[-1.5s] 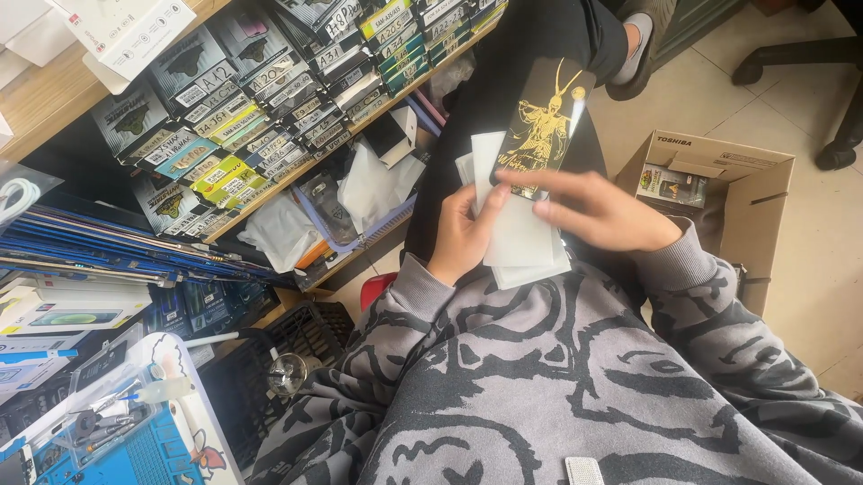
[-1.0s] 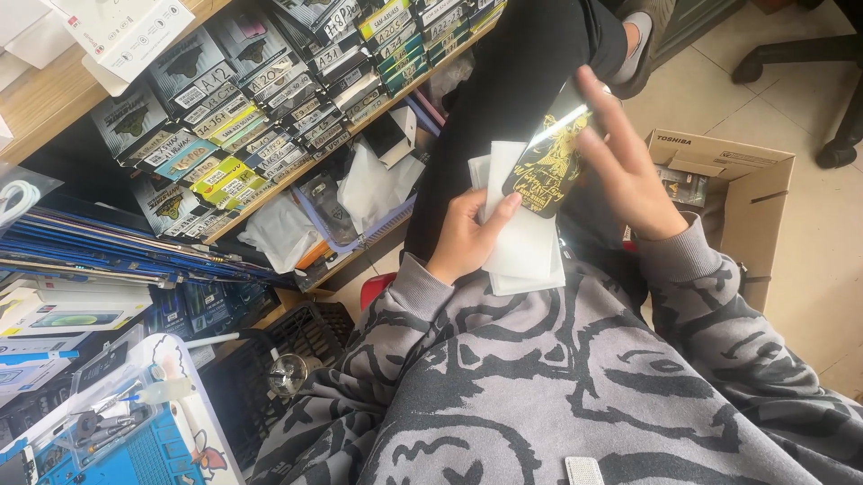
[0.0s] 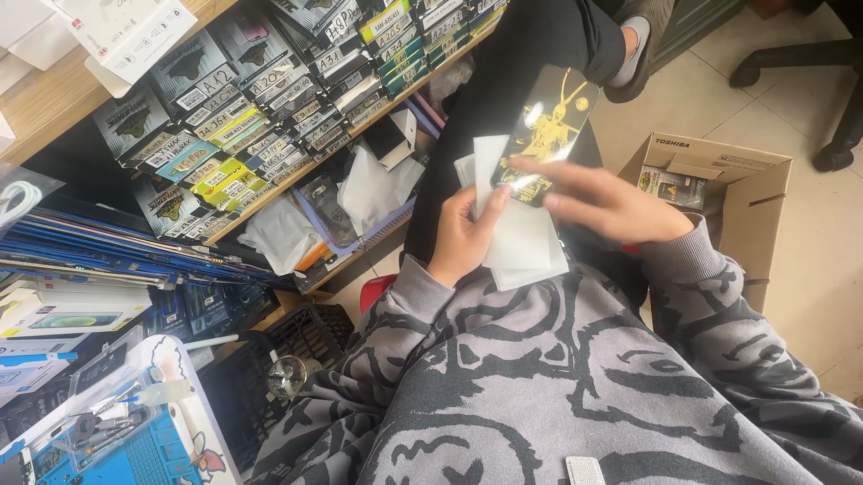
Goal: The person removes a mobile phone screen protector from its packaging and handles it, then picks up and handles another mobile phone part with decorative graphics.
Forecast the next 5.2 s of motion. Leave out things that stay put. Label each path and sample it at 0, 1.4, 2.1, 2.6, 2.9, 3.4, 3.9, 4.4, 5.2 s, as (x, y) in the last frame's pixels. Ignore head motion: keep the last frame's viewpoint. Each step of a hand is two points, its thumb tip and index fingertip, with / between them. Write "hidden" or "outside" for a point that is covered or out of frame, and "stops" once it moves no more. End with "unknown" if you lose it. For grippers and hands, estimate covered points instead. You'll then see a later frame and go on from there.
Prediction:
right hand: (570, 151)/(561, 95) (588, 138)/(613, 64) (549, 177)/(524, 136) (533, 217)/(503, 178) (556, 171)/(547, 114) (532, 216)/(502, 178) (568, 142)/(598, 56) (552, 176)/(524, 144) (551, 192)/(524, 174)

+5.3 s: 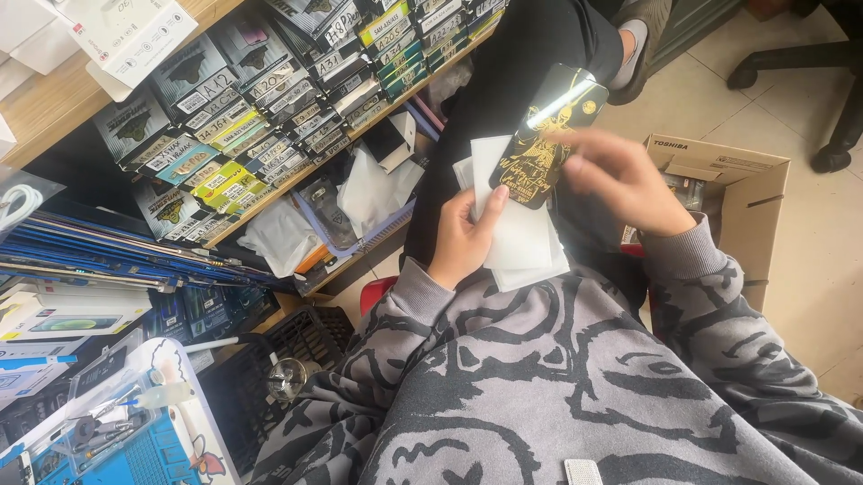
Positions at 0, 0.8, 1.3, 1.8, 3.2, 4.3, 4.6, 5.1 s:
black screen protector with gold warrior graphic: (547, 136) (546, 130) (549, 136) (555, 136) (560, 145) (622, 96) (627, 92) (569, 137)
white paper sleeve: (512, 218) (510, 215) (512, 219) (515, 220) (519, 223) (526, 217) (529, 221) (534, 224)
left hand: (513, 190)/(515, 212) (508, 186)/(508, 211) (504, 199)/(512, 196) (512, 193)/(511, 214) (522, 193)/(518, 222) (517, 205)/(527, 196) stops
right hand: (567, 162)/(546, 132) (542, 215)/(514, 209) (585, 141)/(602, 69) (535, 206)/(502, 183) (567, 152)/(561, 141) (620, 106)/(617, 99) (624, 104)/(621, 99) (571, 144)/(562, 125)

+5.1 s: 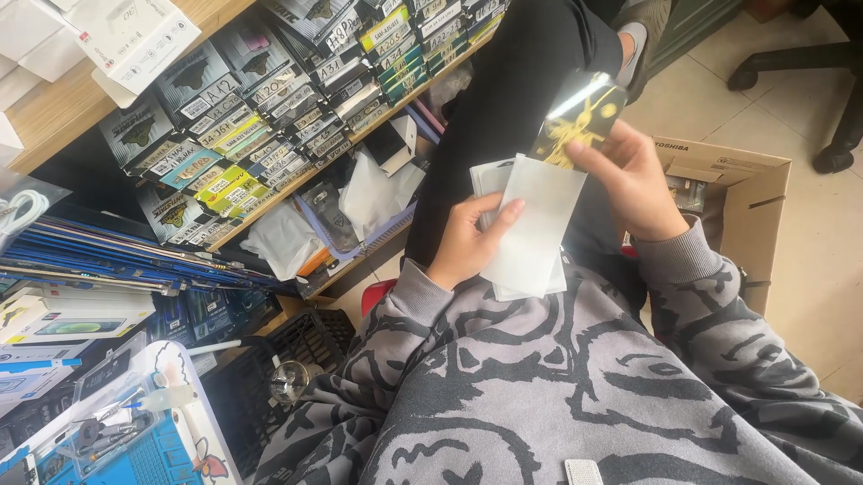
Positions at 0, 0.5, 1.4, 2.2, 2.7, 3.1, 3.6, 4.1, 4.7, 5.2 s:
black screen protector with gold warrior graphic: (568, 139) (552, 156) hidden hidden hidden hidden hidden hidden hidden hidden
white paper sleeve: (534, 225) (532, 225) (662, 141) (683, 286) (685, 282) (687, 278) hidden hidden hidden (694, 269)
stack of white screen protector sleeves: (508, 229) (508, 229) (522, 225) (529, 223) (529, 223) (527, 226) (532, 230) (526, 237) (519, 193) (517, 180)
left hand: (518, 207)/(530, 199) (526, 202)/(534, 213) (507, 196)/(533, 207) (514, 195)/(540, 201) (512, 194)/(541, 201) (524, 207)/(538, 196) (529, 221)/(547, 207) (511, 217)/(541, 209) (505, 183)/(530, 180) (507, 166)/(529, 169)
right hand: (569, 146)/(561, 127) (560, 153)/(569, 100) (719, 126)/(725, 113) (705, 289)/(702, 280) (689, 298)/(690, 283) (682, 282)/(695, 267) (661, 157)/(656, 143) (535, 143)/(521, 139) (573, 83)/(541, 111) (579, 76)/(545, 102)

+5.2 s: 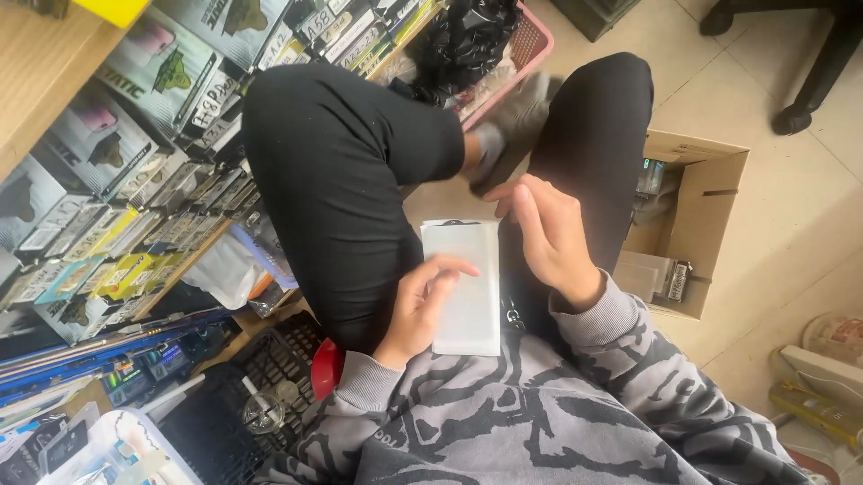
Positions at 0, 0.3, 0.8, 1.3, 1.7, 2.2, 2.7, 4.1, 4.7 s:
stack of white screen protector sleeves: (462, 287) (466, 275) (483, 246) (476, 259) (463, 291) (447, 293) (445, 297) (461, 304) (458, 280)
left hand: (450, 271)/(475, 270) (455, 256)/(480, 257) (485, 227)/(498, 230) (471, 244)/(487, 249) (460, 268)/(474, 267) (441, 268)/(452, 256) (435, 274)/(429, 241) (477, 312)/(475, 297) (472, 283)/(451, 248)
right hand: (526, 187)/(488, 199) (518, 171)/(484, 188) (511, 192)/(503, 176) (509, 198)/(504, 193) (479, 236)/(477, 230) (452, 256)/(460, 231) (460, 230)/(465, 216) (480, 239)/(484, 245) (488, 216)/(487, 224)

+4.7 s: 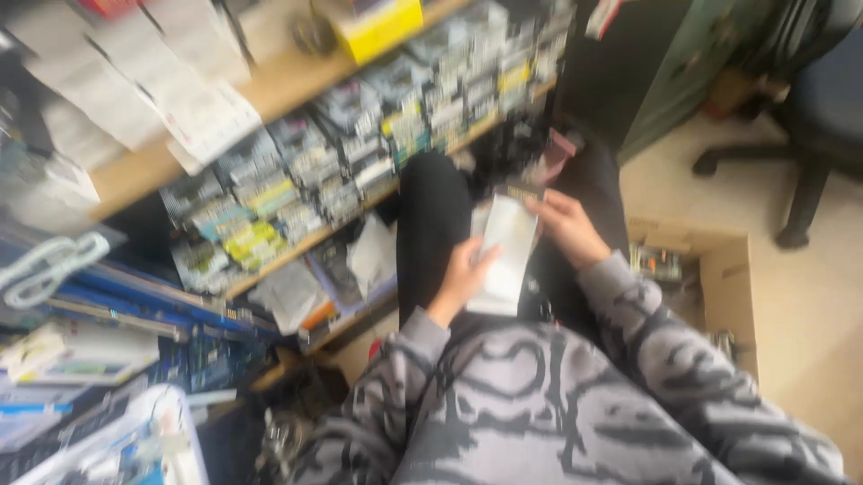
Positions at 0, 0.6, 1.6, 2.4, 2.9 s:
dark screen protector with gold triangular logo: (520, 198) (558, 187) (509, 210) stops
left hand: (512, 244)/(495, 239) (501, 253)/(505, 247) (493, 241)/(498, 249) stops
right hand: (526, 199)/(525, 210) (589, 179)/(588, 200) (524, 207)/(514, 175) (524, 209)/(529, 169) (509, 223)/(492, 212)

